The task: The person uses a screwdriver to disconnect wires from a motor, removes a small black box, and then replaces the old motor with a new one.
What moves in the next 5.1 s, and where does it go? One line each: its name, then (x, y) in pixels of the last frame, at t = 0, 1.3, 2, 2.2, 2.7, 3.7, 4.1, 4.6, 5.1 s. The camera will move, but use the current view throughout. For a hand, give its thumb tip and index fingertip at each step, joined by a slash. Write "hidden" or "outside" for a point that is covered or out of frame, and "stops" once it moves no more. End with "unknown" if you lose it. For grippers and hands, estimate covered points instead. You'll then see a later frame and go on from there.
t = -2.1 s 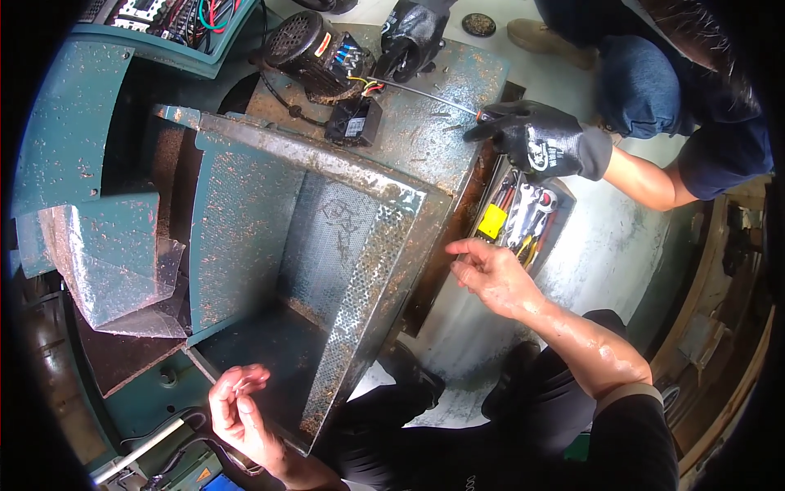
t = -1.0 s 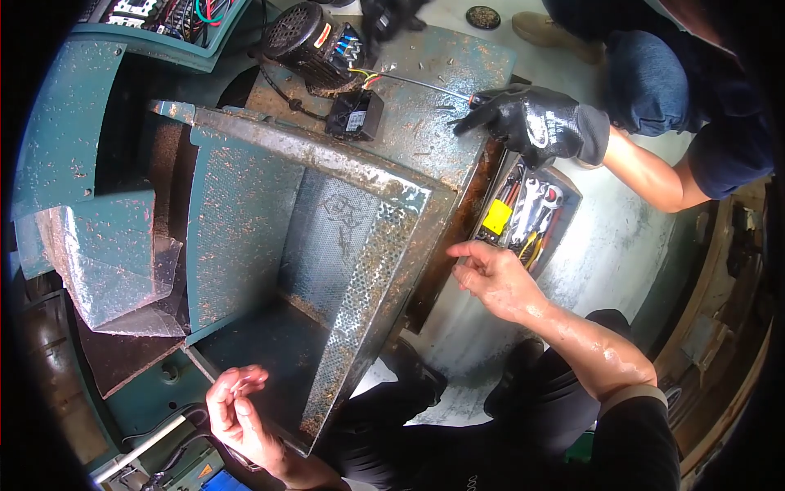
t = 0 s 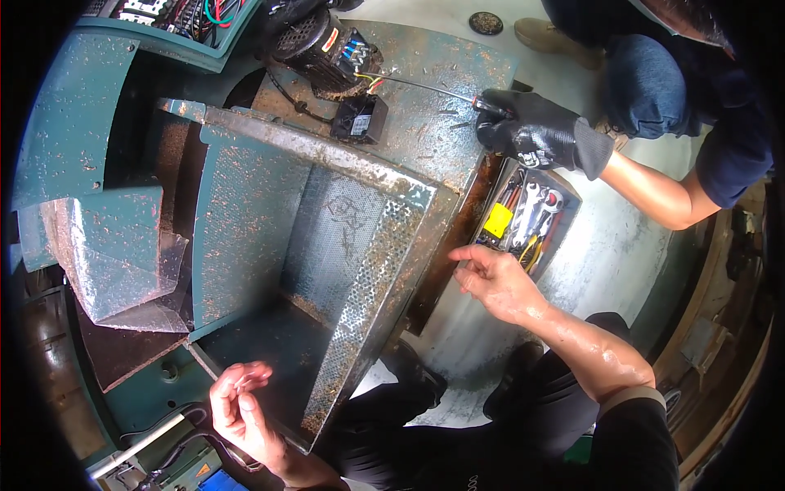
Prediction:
right hand: (461, 274)/(456, 258) (463, 275)/(457, 260) (473, 263)/(471, 218) (483, 254)/(483, 200) (484, 248)/(471, 232) (473, 258)/(462, 247) (472, 260)/(462, 251) (469, 263)/(460, 255) (468, 265)/(460, 257)

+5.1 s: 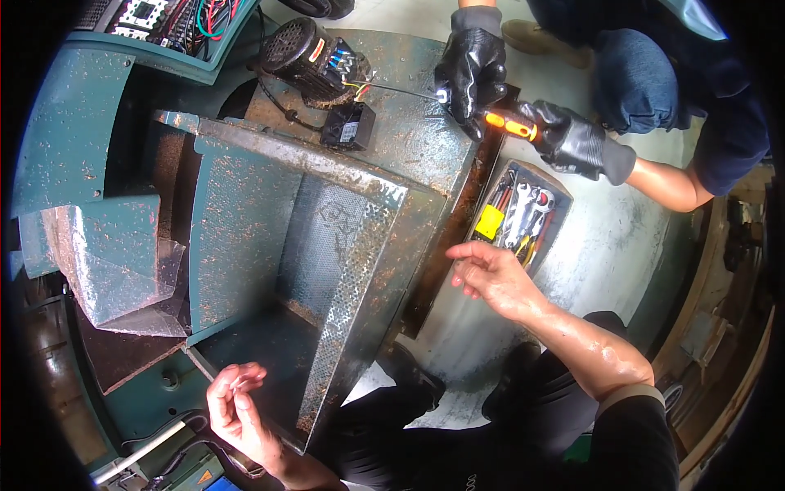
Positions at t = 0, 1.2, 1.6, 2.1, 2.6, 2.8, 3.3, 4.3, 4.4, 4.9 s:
long screwdriver with orange and black handle: (449, 101) (454, 89) (450, 93) (461, 100) (478, 96) (485, 109) (464, 36) outside outside outside
small silver wrench: (443, 96) (449, 94) (447, 91) (444, 88) hidden hidden hidden hidden hidden (391, 6)

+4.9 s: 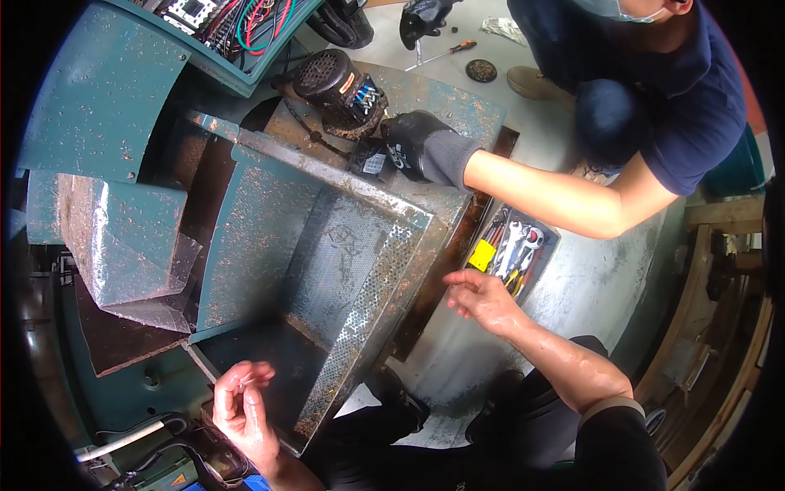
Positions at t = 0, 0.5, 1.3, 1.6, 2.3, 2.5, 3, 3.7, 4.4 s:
small black terminal box: (370, 160) (370, 160) (376, 151) (374, 134) (389, 128) (398, 118) (402, 119) (420, 122) (452, 111)
small silver wrench: (418, 52) (433, 68) (445, 67) stops
black cable with colored wire ends: (332, 150) (332, 150) (332, 138) (332, 134) hidden hidden hidden (369, 133) (372, 126)

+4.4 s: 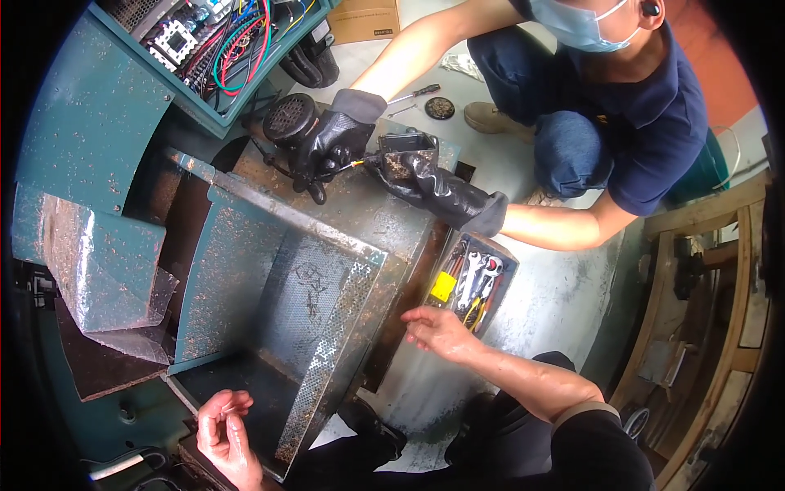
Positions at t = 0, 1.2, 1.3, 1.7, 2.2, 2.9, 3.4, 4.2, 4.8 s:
small black terminal box: (406, 155) (407, 177) (408, 175) (413, 178) (420, 180) (407, 183) (423, 164) (430, 206) (441, 168)
black cable with colored wire ends: (334, 172) (342, 190) (342, 187) (343, 186) (343, 184) (321, 187) (308, 187) (297, 183) (318, 204)
left hand: (231, 412)/(226, 391) (237, 413)/(227, 394) (237, 412)/(227, 392) (262, 404)/(253, 383) (242, 411)/(232, 391) (240, 412)/(217, 383) stops
right hand: (411, 327)/(405, 320) (414, 327)/(409, 320) (415, 326)/(410, 318) (431, 313)/(427, 312) (417, 319)/(411, 314) (417, 325)/(410, 318) stops

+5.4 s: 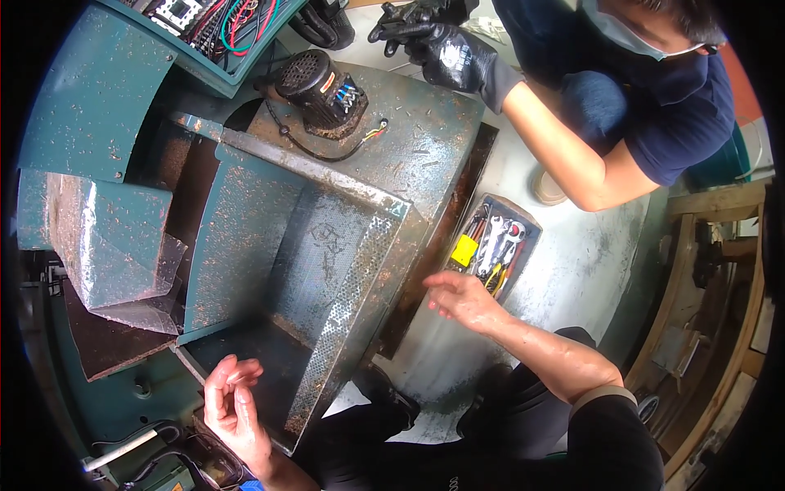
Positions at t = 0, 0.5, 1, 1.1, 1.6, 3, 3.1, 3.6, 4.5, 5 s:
small black terminal box: (411, 22) (402, 12) (416, 15) (419, 16) (433, 20) (416, 33) (417, 36) (421, 44) (425, 25) (424, 23)

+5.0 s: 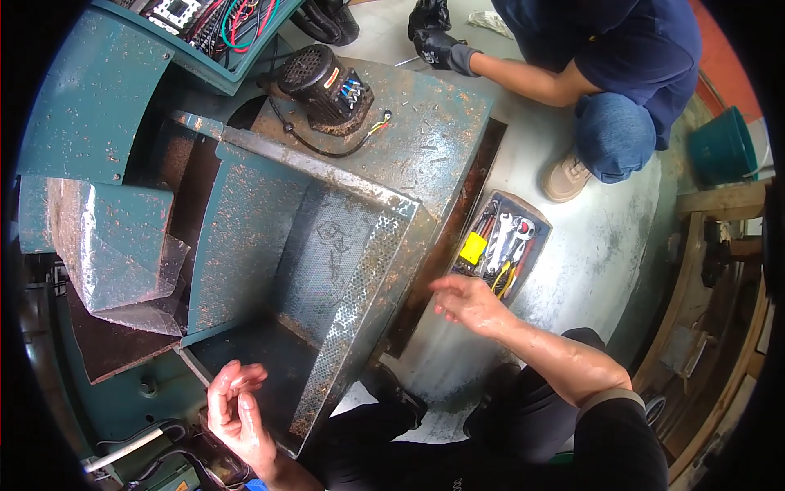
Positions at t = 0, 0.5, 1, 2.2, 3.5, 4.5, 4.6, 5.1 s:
small black terminal box: (429, 16) (429, 16) (428, 8) (410, 5) (419, 6) (446, 12) (441, 10) outside
right hand: (439, 296)/(433, 291) (440, 296)/(434, 290) (474, 230)/(466, 216) (342, 100)/(325, 68) (472, 259)/(469, 246) (458, 287)/(462, 260) (459, 285)/(463, 260) (460, 292)/(462, 270)

